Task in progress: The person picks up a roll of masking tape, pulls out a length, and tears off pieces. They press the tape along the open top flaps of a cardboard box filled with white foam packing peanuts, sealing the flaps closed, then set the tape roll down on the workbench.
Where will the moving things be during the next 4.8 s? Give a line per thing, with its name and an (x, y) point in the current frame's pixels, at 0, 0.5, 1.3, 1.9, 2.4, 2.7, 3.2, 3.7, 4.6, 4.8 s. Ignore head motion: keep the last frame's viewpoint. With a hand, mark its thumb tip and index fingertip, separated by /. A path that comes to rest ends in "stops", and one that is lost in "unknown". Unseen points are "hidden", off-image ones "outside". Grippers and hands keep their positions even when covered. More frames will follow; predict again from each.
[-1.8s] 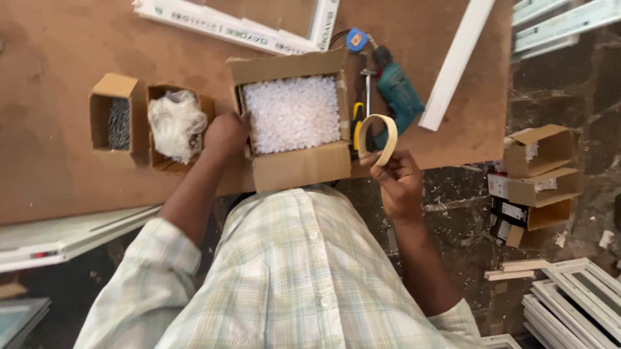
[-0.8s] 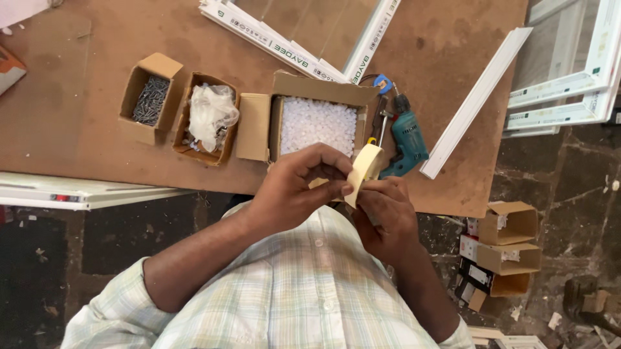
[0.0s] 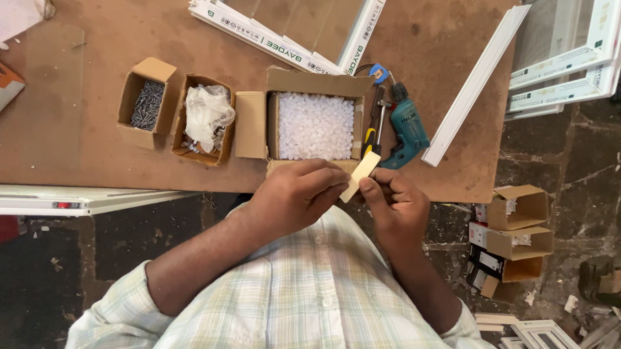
roll of masking tape: (360, 176) (360, 180) (338, 179) (312, 159) (308, 164) (294, 199) (273, 287) (274, 253) (270, 150) (270, 150)
left hand: (343, 190)/(344, 181) (336, 182)/(331, 173) (315, 179)/(313, 161) (284, 160)/(277, 156) (280, 166)/(272, 165) (257, 193)/(256, 187) (243, 291)/(239, 293) (259, 231)/(251, 232) (344, 294)/(354, 277) (343, 290)/(347, 280)
right hand: (366, 181)/(363, 178) (348, 198)/(352, 177) (326, 190)/(327, 187) (339, 226)/(341, 212) (329, 238)/(325, 233) (335, 248)/(313, 247) (335, 260)/(332, 258) (345, 251)/(324, 260) (352, 268)/(353, 259) (350, 264)/(353, 263)

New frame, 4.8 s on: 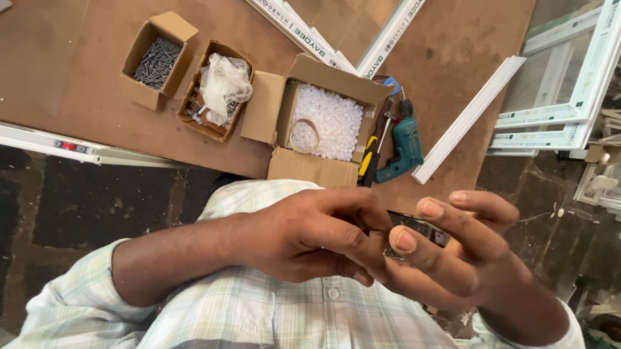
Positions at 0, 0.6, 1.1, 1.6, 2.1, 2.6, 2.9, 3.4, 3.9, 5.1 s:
left hand: (366, 280)/(377, 269) (365, 284)/(382, 257) (373, 291)/(384, 270) (374, 288)/(377, 261) (364, 296)/(377, 277) (365, 294)/(382, 274) (366, 281)/(394, 257) (337, 180)/(343, 161) (326, 174)/(335, 157) (302, 145)/(299, 135)
right hand: (367, 257)/(378, 255) (358, 242)/(373, 257) (361, 248)/(369, 261) (366, 249)/(371, 258) (381, 255)/(399, 272) (360, 258)/(375, 265) (346, 285)/(354, 248) (385, 241)/(382, 221) (371, 253)/(383, 236) (405, 223)/(407, 211)

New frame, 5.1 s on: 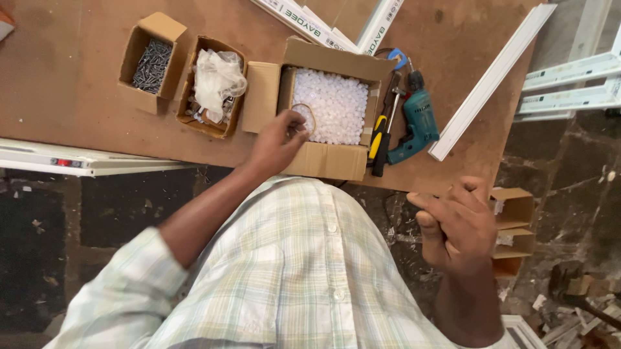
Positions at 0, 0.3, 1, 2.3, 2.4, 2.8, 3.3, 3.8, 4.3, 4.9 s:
roll of masking tape: (302, 120) (299, 115) (331, 137) (320, 151) (322, 147) (385, 203) (375, 245) (366, 245) (369, 274) (388, 269)
left hand: (307, 133)/(303, 123) (311, 136)/(307, 120) (299, 158)/(304, 128) (301, 174)/(305, 142) (309, 165)/(316, 140) (369, 244)/(382, 233) (391, 304)/(397, 276) (387, 298)/(395, 273) (379, 308)/(396, 282) (370, 303)/(371, 280)
right hand: (412, 209)/(414, 196) (420, 214)/(418, 210) (411, 198)/(408, 190) (373, 231)/(374, 222) (371, 239)/(378, 230) (384, 245)/(422, 261) (377, 247)/(400, 276) (379, 249)/(421, 278) (367, 273)/(419, 277) (365, 273)/(378, 286)

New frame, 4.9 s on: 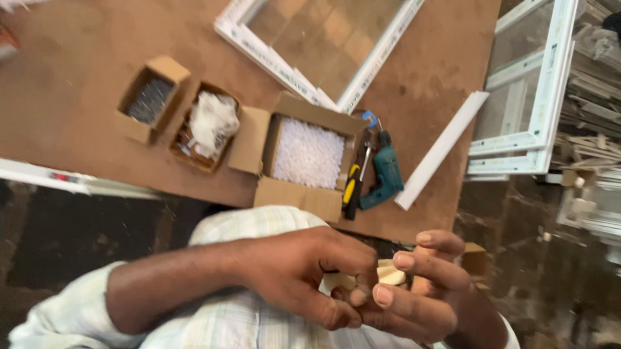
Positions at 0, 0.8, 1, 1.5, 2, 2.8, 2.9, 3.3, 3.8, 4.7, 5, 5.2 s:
roll of masking tape: (374, 275) (355, 266) (347, 268) (353, 260) (363, 261) (307, 208) (297, 203) (289, 195) (272, 189) (305, 221) (324, 231) (330, 233)
left hand: (350, 326)/(351, 303) (346, 305)/(344, 288) (349, 301)/(365, 280) (361, 283)/(356, 272) (361, 283)/(371, 270) (312, 244)/(297, 217) (303, 232)/(286, 208) (295, 224)/(277, 201) (269, 214)/(255, 190) (287, 251)/(275, 206) (298, 254)/(311, 212) (297, 257)/(320, 215)
right hand: (344, 299)/(358, 307) (337, 284)/(347, 292) (344, 275)/(366, 288) (382, 242)/(386, 236) (387, 242)/(388, 235) (391, 286)/(388, 262) (389, 279)/(389, 258) (372, 254)/(377, 232) outside/(387, 326) (329, 224)/(330, 204) (337, 222)/(336, 207) (343, 221)/(340, 206)

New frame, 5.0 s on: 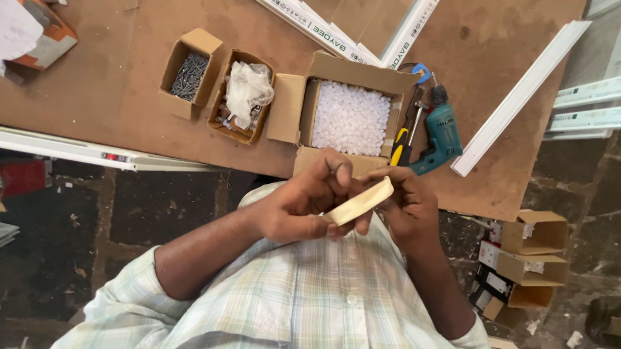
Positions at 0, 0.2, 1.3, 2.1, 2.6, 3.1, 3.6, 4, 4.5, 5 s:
roll of masking tape: (360, 203) (367, 205) (359, 160) (342, 158) (343, 172) (307, 172) (276, 163) (278, 167) (278, 161) (282, 154)
left hand: (330, 227)/(342, 183) (330, 230)/(352, 187) (337, 167)/(362, 120) (327, 168)/(324, 147) (283, 141)/(278, 135) (314, 191)/(314, 158) (278, 180)/(280, 139) (276, 182)/(283, 141) (275, 174)/(283, 142) (281, 165)/(282, 141)
right hand: (377, 192)/(375, 176) (384, 190)/(380, 175) (376, 173)/(376, 151) (353, 168)/(349, 164) (362, 169)/(353, 167) (320, 177)/(315, 177) (315, 159)/(313, 152) (303, 153)/(300, 143) (301, 159)/(297, 155) (293, 153)/(292, 150)

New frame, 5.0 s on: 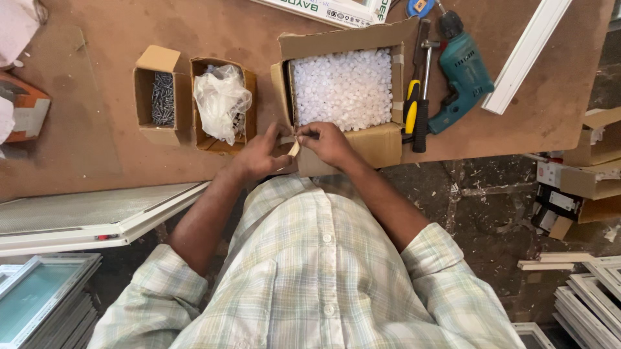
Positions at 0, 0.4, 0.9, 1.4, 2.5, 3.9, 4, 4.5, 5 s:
roll of masking tape: (288, 147) (279, 129) (283, 129) (278, 118) (273, 109) (294, 134) (293, 135) (291, 132) (284, 133)
left hand: (290, 160)/(284, 132) (283, 135)/(273, 100) (287, 130)/(284, 97) (282, 119)/(279, 95) (277, 111)/(274, 112) (293, 140)/(293, 144) (294, 138)/(293, 142) (293, 136)/(292, 139) (290, 137)/(281, 142)
right hand: (300, 139)/(299, 136) (302, 108)/(296, 95) (299, 118)/(287, 95) (298, 100)/(291, 102) (301, 90)/(296, 93) (309, 140)/(307, 133) (310, 144)/(307, 134) (325, 121)/(318, 113) (313, 128)/(314, 123)

